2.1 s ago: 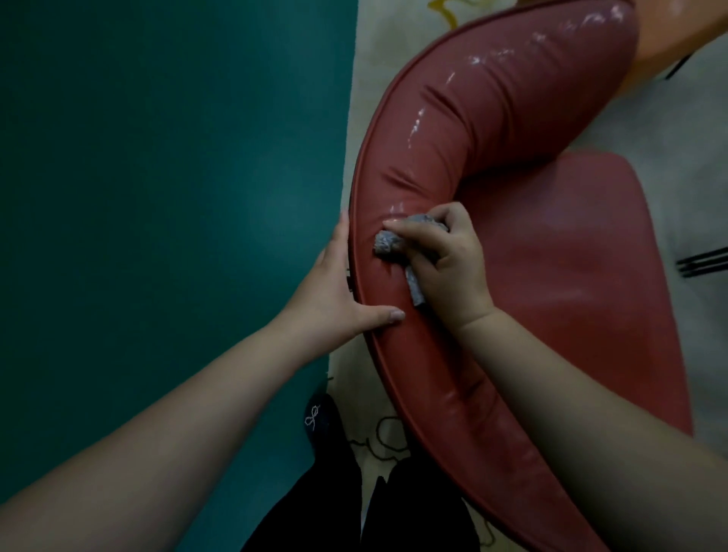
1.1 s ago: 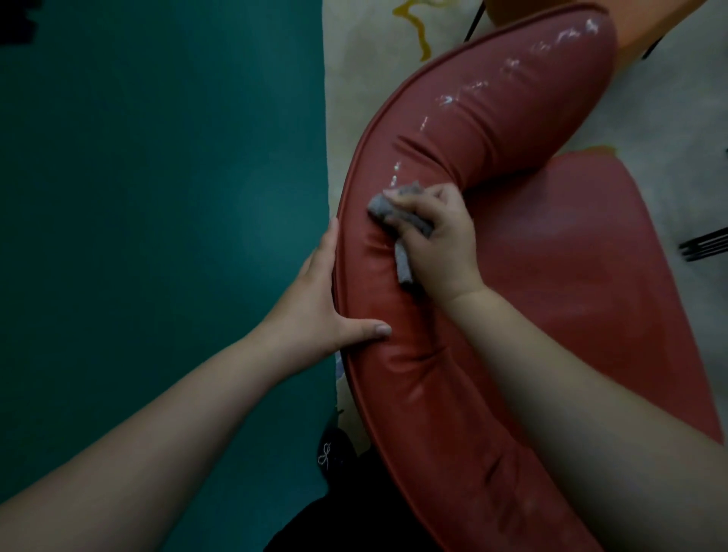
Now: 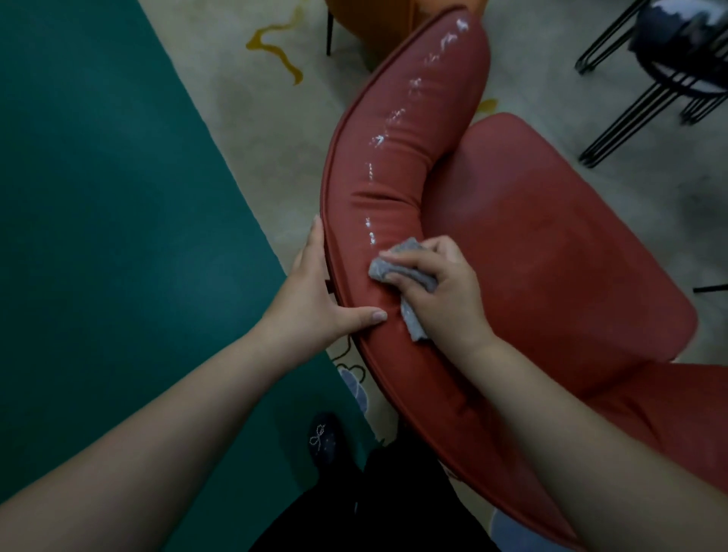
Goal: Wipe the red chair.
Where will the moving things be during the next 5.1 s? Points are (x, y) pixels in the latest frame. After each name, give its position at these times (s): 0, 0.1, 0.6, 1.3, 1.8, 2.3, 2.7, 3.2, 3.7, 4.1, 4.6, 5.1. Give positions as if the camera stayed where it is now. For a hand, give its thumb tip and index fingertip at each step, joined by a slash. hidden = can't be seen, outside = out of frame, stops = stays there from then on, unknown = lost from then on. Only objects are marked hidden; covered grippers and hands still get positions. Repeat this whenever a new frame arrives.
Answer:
small grey cleaning cloth: (402, 275) (387, 239) (379, 216) (395, 225) (404, 188) (378, 196) (392, 171) (402, 141) (409, 113) (441, 73) (450, 62) (449, 53)
left hand: (391, 316)/(317, 213) (391, 310)/(320, 204) (381, 262)/(320, 174) (362, 231)/(325, 141) (359, 239)/(324, 149) (361, 235)/(326, 146) (364, 210)/(330, 128) (376, 166)/(362, 79) (380, 132)/(389, 44) (413, 104)/(407, 27) (428, 85)/(410, 22) (424, 90)/(411, 24)
right hand: (388, 276)/(385, 249) (375, 234)/(374, 212) (367, 213)/(364, 189) (384, 227)/(380, 199) (397, 190)/(392, 162) (372, 193)/(368, 169) (384, 166)/(383, 142) (396, 137)/(395, 117) (403, 111)/(405, 89) (436, 71)/(441, 43) (444, 60)/(450, 34) (444, 50)/(451, 27)

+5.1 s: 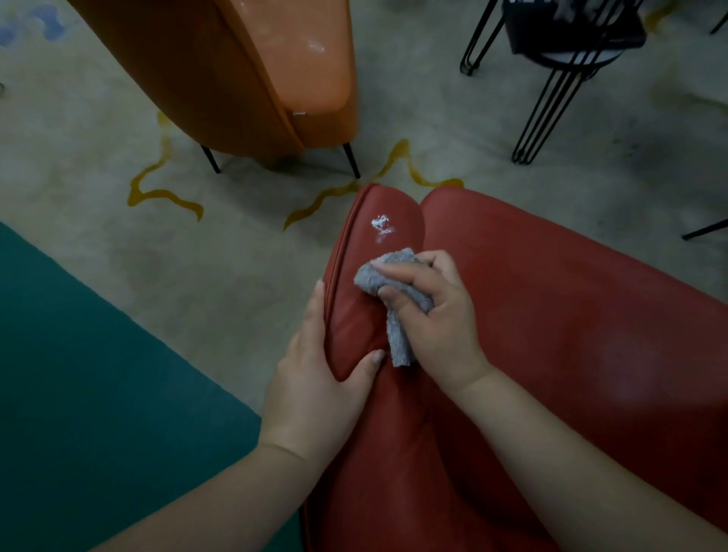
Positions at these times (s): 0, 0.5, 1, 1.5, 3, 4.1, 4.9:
small grey cleaning cloth: (391, 290) (381, 250) (405, 232) (378, 260) (439, 265) (417, 266) (444, 318)
left hand: (386, 358)/(324, 278) (387, 357)/(321, 278) (386, 355)/(323, 277) (387, 355)/(322, 278) (389, 356)/(326, 279) (386, 353)/(323, 278) (298, 328)/(277, 251)
right hand: (383, 285)/(378, 259) (368, 245)/(366, 214) (404, 221)/(405, 192) (371, 252)/(374, 218) (436, 257)/(438, 230) (413, 259)/(417, 232) (436, 300)/(443, 271)

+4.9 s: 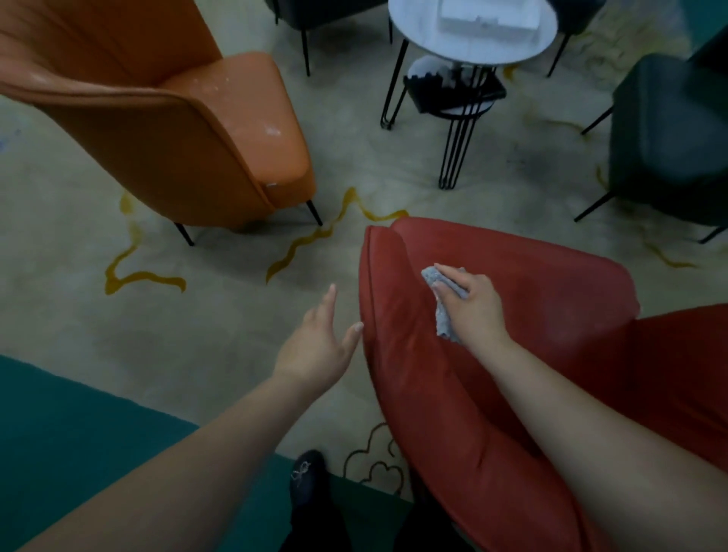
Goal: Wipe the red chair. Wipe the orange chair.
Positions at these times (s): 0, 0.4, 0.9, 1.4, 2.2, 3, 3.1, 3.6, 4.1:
small grey cleaning cloth: (442, 294) (367, 264) (323, 178) (306, 96) outside outside outside outside outside
left hand: (362, 319)/(331, 279) (246, 292)/(232, 242) (224, 209)/(213, 172) (219, 118)/(212, 91) (237, 18)/(223, 1) outside outside (160, 6)/(131, 12) (168, 27)/(143, 40)
right hand: (436, 283)/(434, 267) (360, 250)/(362, 229) (315, 167)/(317, 151) (302, 83)/(303, 73) outside outside outside outside outside

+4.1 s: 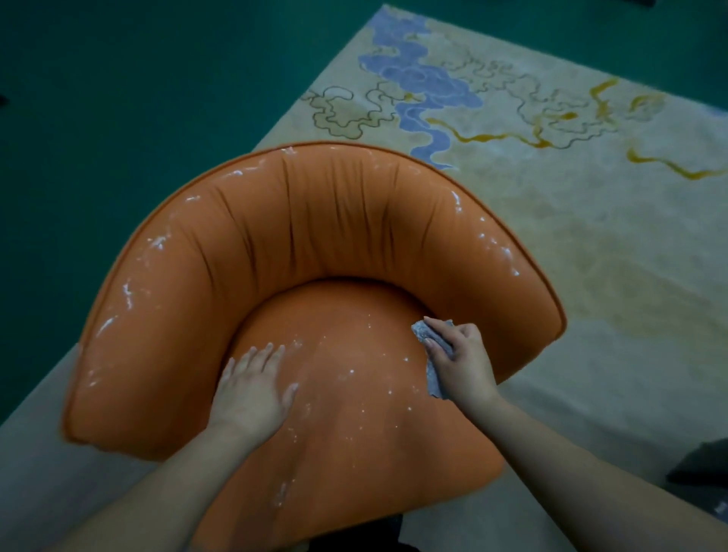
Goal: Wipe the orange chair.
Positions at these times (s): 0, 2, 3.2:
small grey cleaning cloth: (432, 349) (325, 308) (302, 356)
left hand: (297, 375)/(279, 336) (294, 327)/(289, 312) (261, 361)/(257, 337)
right hand: (428, 339)/(428, 315) (322, 307)/(315, 296) (301, 355)/(289, 343)

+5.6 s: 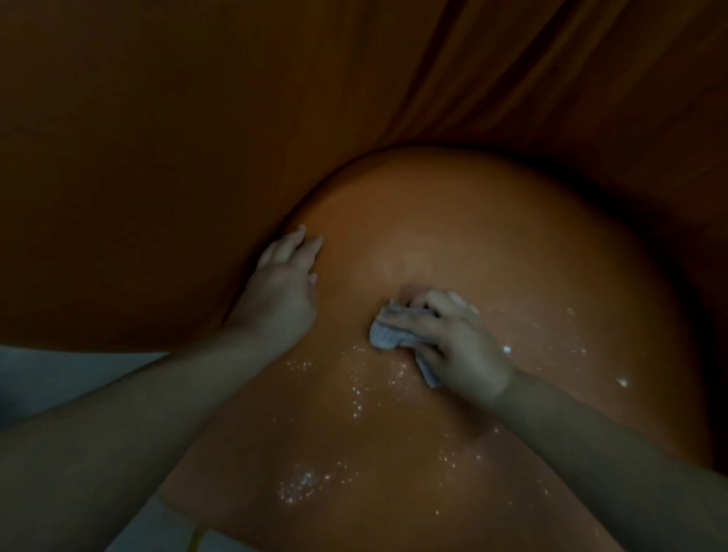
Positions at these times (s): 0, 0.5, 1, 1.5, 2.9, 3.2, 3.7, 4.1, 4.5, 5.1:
small grey cleaning cloth: (400, 335) (477, 325) (518, 318) (559, 318) (648, 409) (606, 441) (663, 476) (646, 513) (614, 533) outside
left hand: (308, 268)/(314, 229) (409, 278)/(417, 228) (446, 277)/(451, 225) (475, 295)/(483, 245) (472, 318)/(500, 275) (525, 355)/(552, 317) (579, 393)/(617, 356) (597, 429)/(646, 394) (598, 431)/(646, 395) (569, 388)/(608, 351)
right hand: (413, 340)/(383, 310) (489, 332)/(467, 300) (529, 333)/(512, 295) (565, 331)/(553, 296) (634, 415)/(651, 380) (608, 449)/(624, 415) (666, 491)/(686, 455) (644, 528)/(670, 496) (614, 548)/(637, 513) outside/(690, 546)

